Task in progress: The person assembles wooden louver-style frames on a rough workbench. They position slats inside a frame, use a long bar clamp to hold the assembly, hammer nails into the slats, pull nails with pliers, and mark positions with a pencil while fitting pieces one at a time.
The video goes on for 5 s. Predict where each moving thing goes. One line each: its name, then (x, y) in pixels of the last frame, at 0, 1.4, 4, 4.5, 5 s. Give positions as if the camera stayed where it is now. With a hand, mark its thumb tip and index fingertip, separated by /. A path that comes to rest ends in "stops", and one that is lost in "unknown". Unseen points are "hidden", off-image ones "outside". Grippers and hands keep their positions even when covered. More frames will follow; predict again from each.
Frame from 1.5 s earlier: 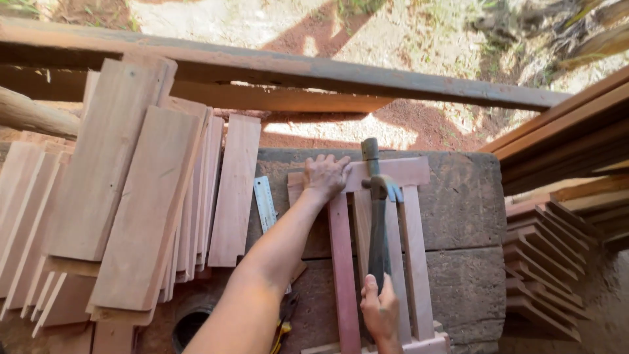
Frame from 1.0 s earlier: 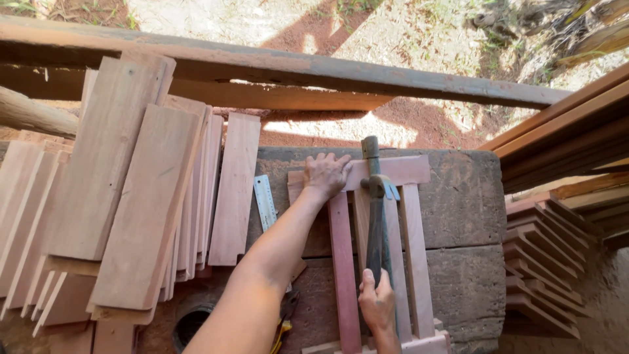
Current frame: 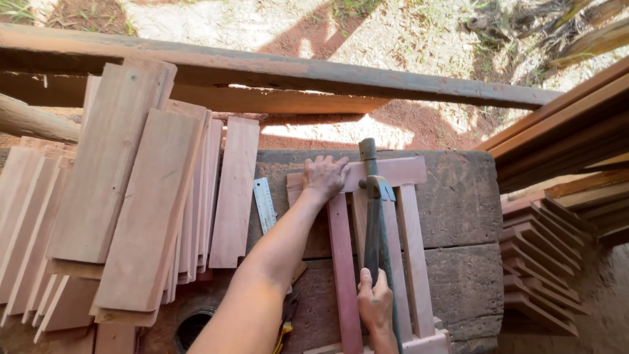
claw hammer with black handle: (374, 228) outside stops
yellow and black pliers: (285, 329) outside hidden (292, 348) outside
left hand: (348, 167)/(345, 162) outside (280, 283)/(275, 279) unknown
right hand: (365, 269)/(364, 276) outside unknown

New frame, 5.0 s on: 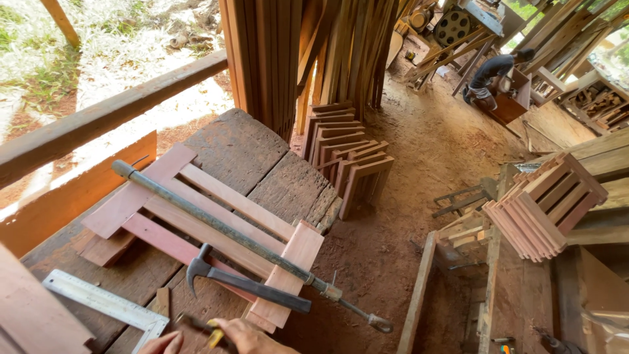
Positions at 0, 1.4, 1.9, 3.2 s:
yellow and black pliers: (211, 335) (235, 325) (264, 316) (303, 329)
right hand: (225, 346)/(219, 317) (236, 352)/(236, 323) (255, 330)/(256, 300) (284, 328)/(297, 300)

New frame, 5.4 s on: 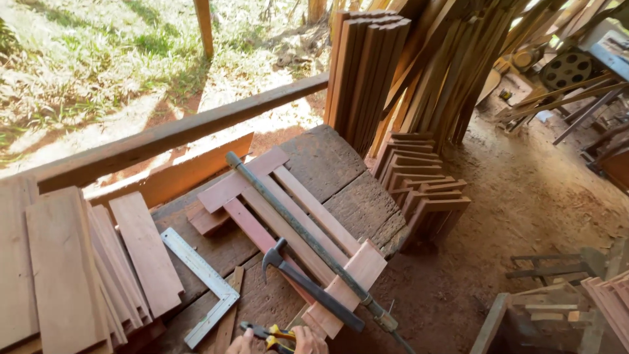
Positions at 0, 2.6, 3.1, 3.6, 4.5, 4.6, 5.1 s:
claw hammer with black handle: (306, 284) hidden hidden (320, 217) (297, 181) stops
yellow and black pliers: (272, 336) (265, 304) stops
left hand: (246, 327)/(256, 331) (268, 165)/(269, 165) (267, 166)/(269, 166) (269, 170)/(270, 168) (268, 170)/(268, 169) (267, 170)/(268, 170) (266, 172)/(264, 162)

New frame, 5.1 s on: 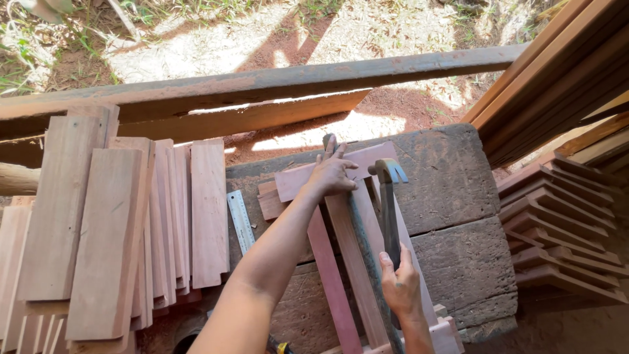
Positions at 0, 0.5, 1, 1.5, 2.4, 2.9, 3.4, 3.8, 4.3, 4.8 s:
claw hammer with black handle: (389, 216) (402, 218) (398, 208) (382, 208) (378, 214) (377, 207) (380, 211) (371, 306) (314, 340) (319, 348)
left hand: (351, 182)/(355, 165) (342, 166)/(325, 143) (342, 169)/(324, 145) (342, 167)/(324, 143) (342, 167)/(325, 144) (342, 168)/(324, 145) (342, 166)/(325, 143) (312, 226)/(310, 211) outside outside
right hand: (385, 254)/(397, 241) (387, 261)/(398, 250) (391, 254)/(404, 241) (384, 249)/(394, 238) (381, 249)/(392, 239) (377, 246)/(387, 238) (381, 247)/(391, 242) (372, 346)/(382, 328) outside/(337, 341) outside

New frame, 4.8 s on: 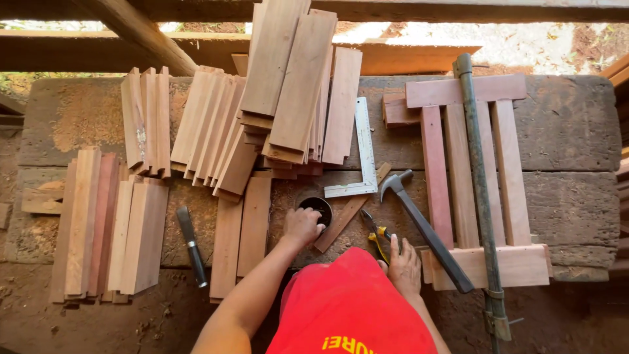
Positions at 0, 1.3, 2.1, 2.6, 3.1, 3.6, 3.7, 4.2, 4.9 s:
yellow and black pliers: (379, 237) (407, 256) (409, 257) (402, 256) (407, 255) (427, 273) (431, 272) (438, 283) (448, 299)
left hand: (321, 229)/(318, 221) (310, 225)/(315, 219) (311, 220)/(319, 217) (396, 217)/(398, 216) (404, 238)/(405, 237) (419, 256)/(423, 254) (422, 256)/(425, 254) (430, 291)/(434, 287) (437, 315)/(441, 311)
right hand: (380, 261)/(395, 234) (395, 265)/(389, 251) (393, 276)/(393, 252) (387, 278)/(384, 258) (391, 273)/(399, 258) (411, 286)/(427, 260) (410, 284)/(425, 260) (415, 284)/(448, 266) (421, 292)/(457, 275)

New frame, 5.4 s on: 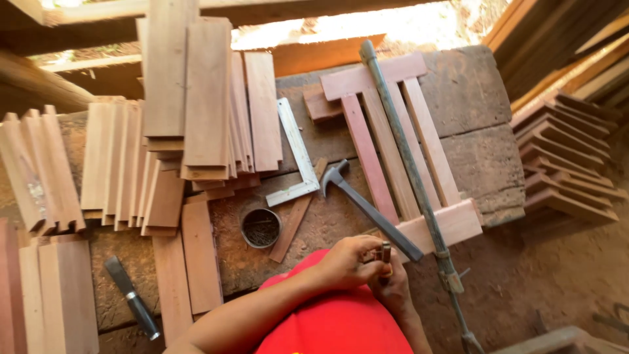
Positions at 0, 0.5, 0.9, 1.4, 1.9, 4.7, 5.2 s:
claw hammer with black handle: (369, 208) (369, 208) (369, 208) (369, 208) (369, 208) hidden (449, 118)
yellow and black pliers: (383, 260) (352, 249) (338, 254) (344, 249) (329, 223) hidden hidden
left hand: (382, 268)/(386, 252) (349, 244)/(347, 242) (331, 237)/(318, 250) (334, 230)/(321, 245) (283, 231)/(286, 243) (413, 79)/(412, 78) (411, 81)/(410, 79)
right hand: (370, 268)/(376, 250) (350, 266)/(350, 252) (340, 269)/(349, 259) (343, 261)/(356, 253) (331, 250)/(350, 226) unknown

